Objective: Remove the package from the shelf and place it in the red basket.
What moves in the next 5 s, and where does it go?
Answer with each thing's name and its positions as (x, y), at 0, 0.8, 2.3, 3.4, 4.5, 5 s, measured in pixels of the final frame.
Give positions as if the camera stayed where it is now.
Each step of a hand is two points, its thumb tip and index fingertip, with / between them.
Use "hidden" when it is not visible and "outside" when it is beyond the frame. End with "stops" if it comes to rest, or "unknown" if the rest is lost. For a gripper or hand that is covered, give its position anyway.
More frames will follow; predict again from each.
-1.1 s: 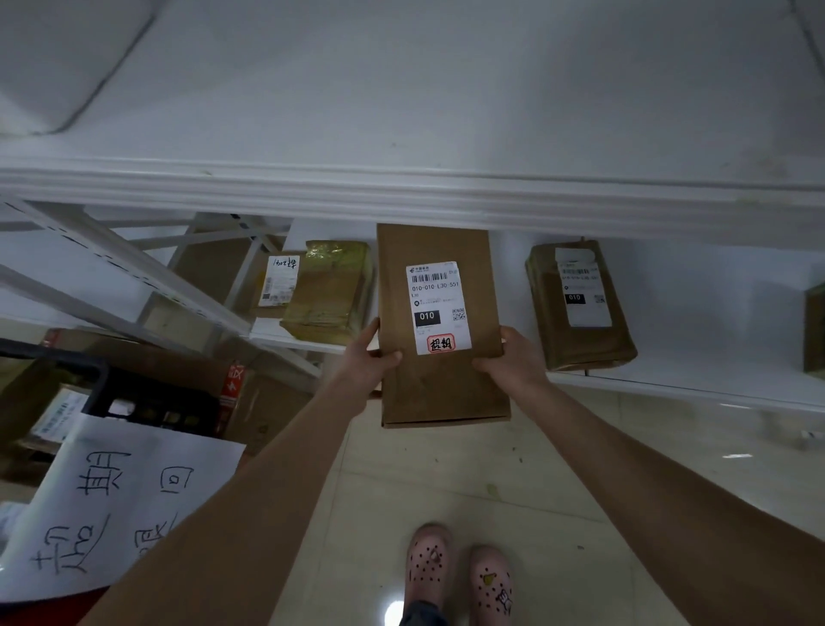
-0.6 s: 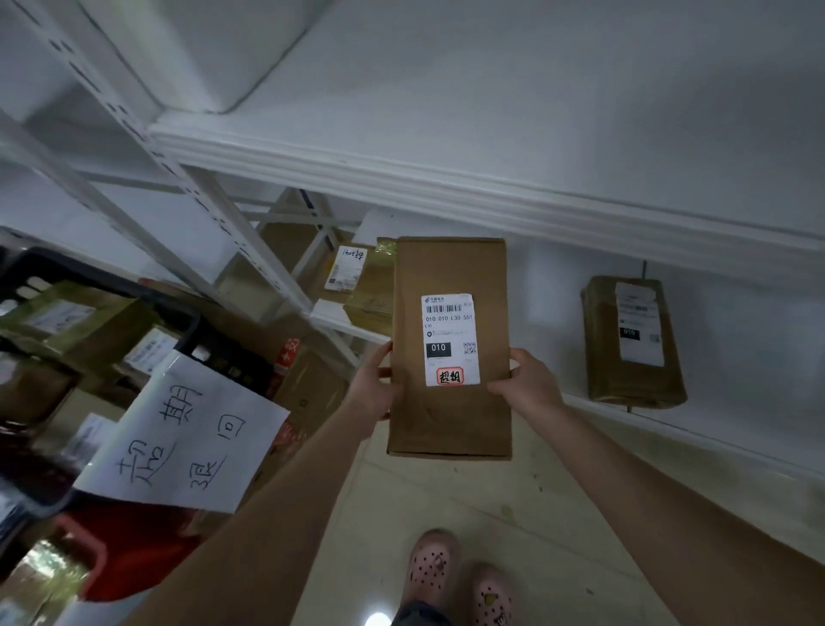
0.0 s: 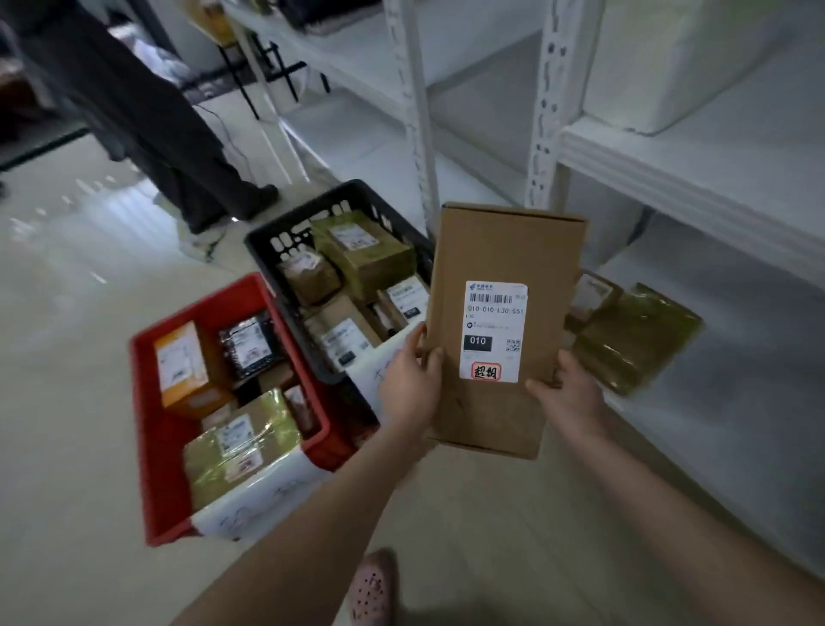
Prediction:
flat brown cardboard box: (498, 330) (240, 366) (242, 340) stops
yellow tape-wrapped package: (634, 338) (634, 338) (634, 338) (634, 338) (660, 429) (766, 457)
left hand: (437, 343)/(420, 317) (194, 391)/(184, 379) (262, 462)/(277, 417) (618, 391)/(618, 356) (629, 429)/(617, 393) (723, 402)/(726, 415)
right hand: (525, 384)/(530, 357) (246, 382)/(249, 345) (288, 444)/(298, 403) (662, 420)/(691, 397) (675, 453)/(696, 451) (820, 523)/(822, 513)

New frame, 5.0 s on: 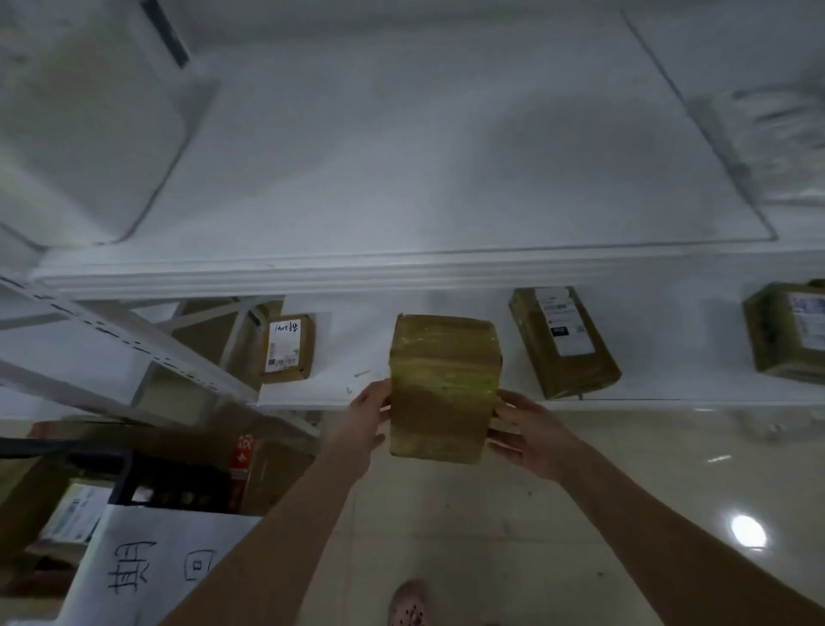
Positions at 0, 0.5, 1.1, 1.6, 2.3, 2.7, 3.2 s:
yellow tape-wrapped package: (443, 387) (470, 434) (472, 414) (426, 440) outside outside outside
left hand: (389, 381)/(400, 386) (414, 399)/(424, 414) (423, 413)/(443, 406) (388, 528)/(379, 455) outside outside outside
right hand: (488, 409)/(486, 399) (567, 413)/(531, 435) (544, 467)/(534, 422) (489, 519)/(488, 449) outside outside outside

